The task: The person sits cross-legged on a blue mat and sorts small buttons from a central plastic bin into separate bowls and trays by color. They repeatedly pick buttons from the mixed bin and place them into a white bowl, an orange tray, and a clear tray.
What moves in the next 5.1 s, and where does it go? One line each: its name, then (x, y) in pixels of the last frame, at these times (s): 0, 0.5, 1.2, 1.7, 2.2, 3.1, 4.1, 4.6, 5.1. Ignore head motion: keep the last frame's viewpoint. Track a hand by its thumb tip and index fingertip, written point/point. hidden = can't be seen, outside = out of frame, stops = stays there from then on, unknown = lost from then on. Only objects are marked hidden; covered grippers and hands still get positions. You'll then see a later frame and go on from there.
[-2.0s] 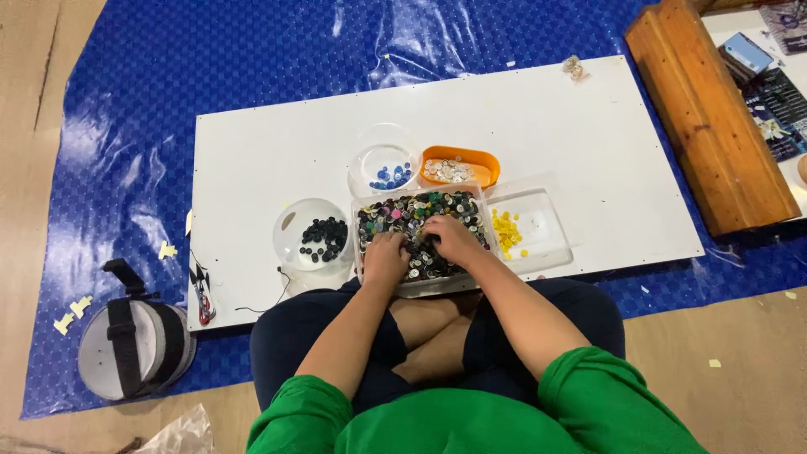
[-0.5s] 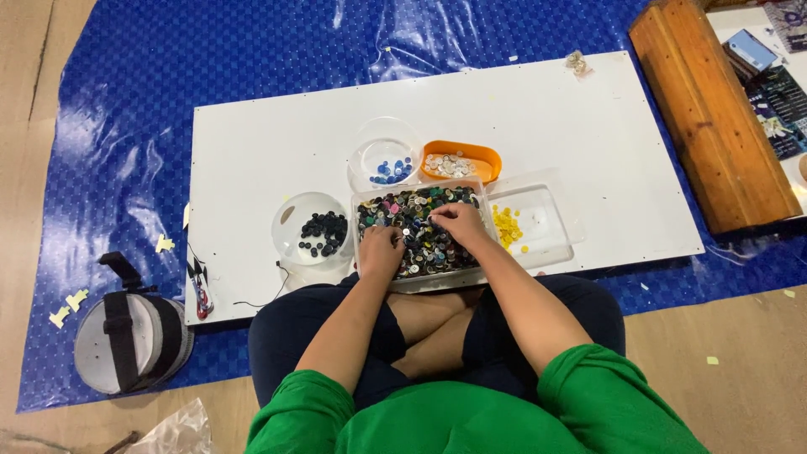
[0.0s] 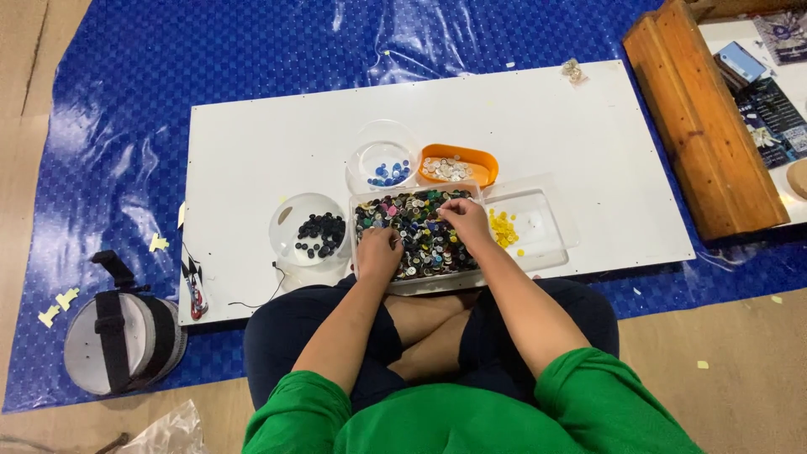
small white button: (440, 211) (461, 184) hidden hidden hidden hidden hidden hidden hidden
left hand: (398, 244)/(396, 242) (402, 239)/(400, 240) (402, 239)/(400, 239) (403, 240)/(400, 239) (403, 239)/(402, 234) (417, 247)/(419, 245) (416, 249)/(417, 227) (415, 248)/(416, 229) (412, 246)/(411, 239)
right hand: (440, 210)/(440, 206) (465, 188)/(463, 183) (486, 187)/(483, 180) (456, 216)/(448, 190) (441, 219)/(432, 211) (459, 221)/(448, 218) (440, 231)/(438, 229) (437, 219)/(438, 217) (465, 177)/(464, 184)

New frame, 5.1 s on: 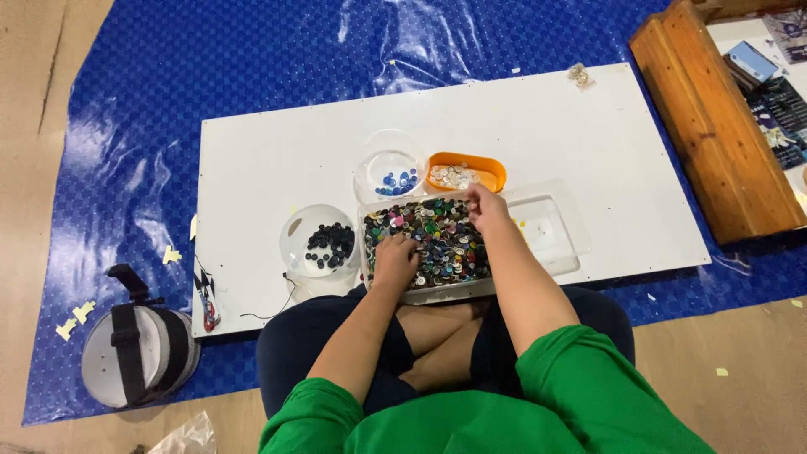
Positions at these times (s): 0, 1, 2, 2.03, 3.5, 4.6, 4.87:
left hand: (417, 255)/(415, 248) (417, 247)/(414, 245) (416, 253)/(407, 233) (416, 253)/(407, 232) (419, 260)/(415, 229) (399, 237)/(408, 229) (394, 233)/(400, 226)
right hand: (468, 185)/(467, 191) (437, 267)/(441, 234) (451, 240)/(443, 227) (452, 238)/(444, 227) (431, 247)/(422, 226) (442, 259)/(437, 242) (459, 237)/(454, 229)

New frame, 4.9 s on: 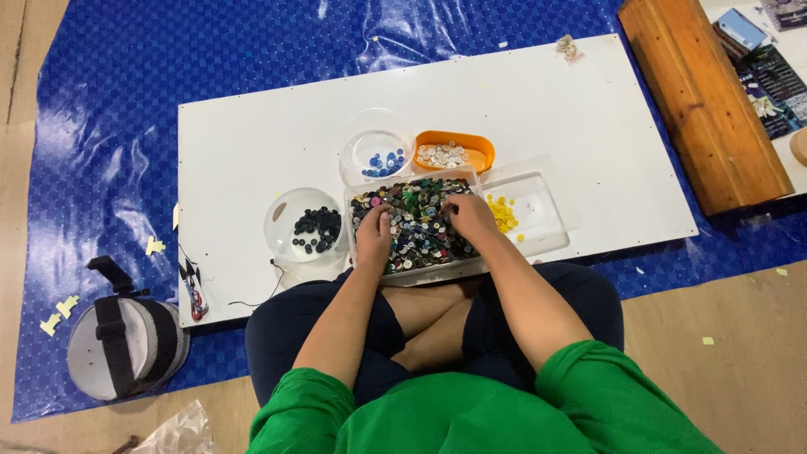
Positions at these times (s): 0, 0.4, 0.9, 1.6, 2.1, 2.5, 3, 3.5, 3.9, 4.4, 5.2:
small white button: hidden hidden hidden (427, 209) (434, 195) (441, 162) hidden hidden hidden hidden hidden
left hand: (383, 213)/(389, 206) (385, 212)/(390, 205) (390, 214)/(397, 207) (408, 221)/(411, 216) (417, 234)/(408, 207) (423, 250)/(407, 212) (406, 240)/(403, 222) (396, 218)/(399, 208) (395, 234)/(399, 212) (385, 222)/(391, 217) (388, 236)/(391, 231)
right hand: (449, 216)/(444, 208) (413, 245)/(400, 226) (433, 212)/(425, 207) (425, 209)/(431, 206) (436, 191)/(425, 190) (445, 163)/(445, 158) (438, 171)/(441, 172) (445, 228)/(439, 223) (419, 230)/(422, 223) (423, 235)/(404, 220) (428, 214)/(413, 218)

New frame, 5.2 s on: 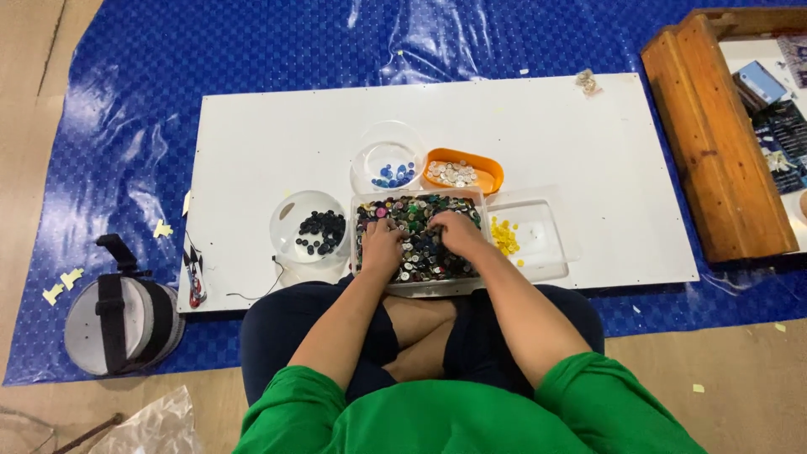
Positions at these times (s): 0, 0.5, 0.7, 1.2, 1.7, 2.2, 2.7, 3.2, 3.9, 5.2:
left hand: (401, 243)/(404, 239) (407, 251)/(407, 246) (409, 249)/(407, 245) (413, 249)/(415, 243) (415, 248)/(411, 245) (389, 230)/(385, 223) (341, 229)/(339, 227) (347, 227)/(344, 229) (398, 239)/(399, 231) (418, 258)/(409, 226)
right hand: (444, 227)/(428, 229) (440, 240)/(421, 236) (454, 242)/(433, 232) (450, 241)/(434, 236) (450, 241)/(438, 237) (440, 243)/(434, 237) (428, 255)/(430, 218) (413, 256)/(409, 226) (409, 268)/(411, 245) (421, 237)/(423, 214)

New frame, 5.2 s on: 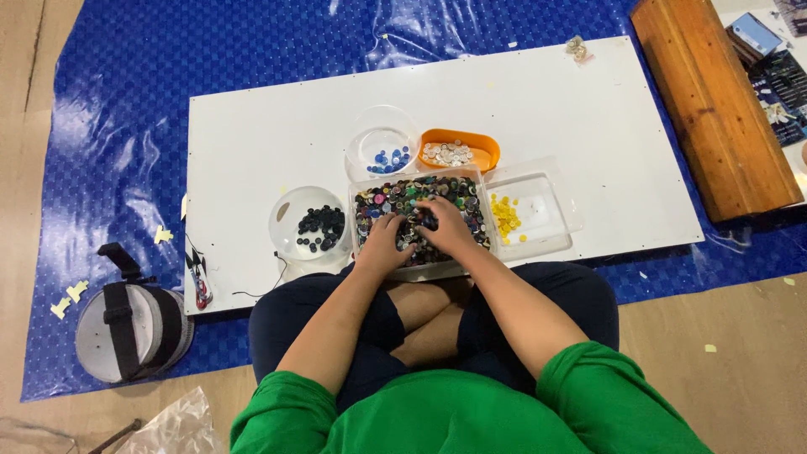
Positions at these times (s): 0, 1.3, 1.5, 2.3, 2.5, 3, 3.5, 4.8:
left hand: (415, 246)/(404, 216) (411, 247)/(409, 220) (410, 249)/(408, 218) (401, 240)/(406, 235) (398, 235)/(399, 224) (413, 239)/(391, 201) (409, 244)/(391, 207) (408, 239)/(408, 219)
right hand: (416, 225)/(416, 202) (440, 213)/(425, 204) (441, 211)/(429, 200) (418, 231)/(408, 222) (436, 210)/(440, 188) (438, 203)/(454, 174) (414, 222)/(417, 191) (432, 207)/(421, 194)

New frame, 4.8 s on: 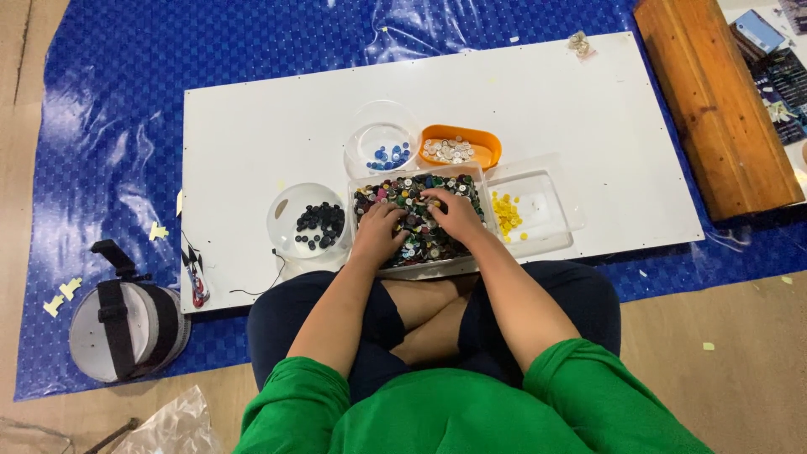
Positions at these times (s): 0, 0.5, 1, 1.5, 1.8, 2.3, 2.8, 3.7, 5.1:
left hand: (407, 234)/(406, 214) (406, 231)/(405, 215) (406, 231)/(404, 214) (408, 234)/(403, 208) (412, 234)/(411, 218) (416, 229)/(420, 215) (414, 229)/(411, 225) (334, 222)/(328, 226) (401, 248)/(396, 227)
right hand: (431, 202)/(420, 189) (431, 208)/(426, 205) (425, 213)/(426, 214) (428, 208)/(426, 211) (421, 215)/(418, 211) (426, 213)/(420, 211) (425, 211)/(420, 209) (386, 254)/(374, 251) (438, 203)/(437, 194)

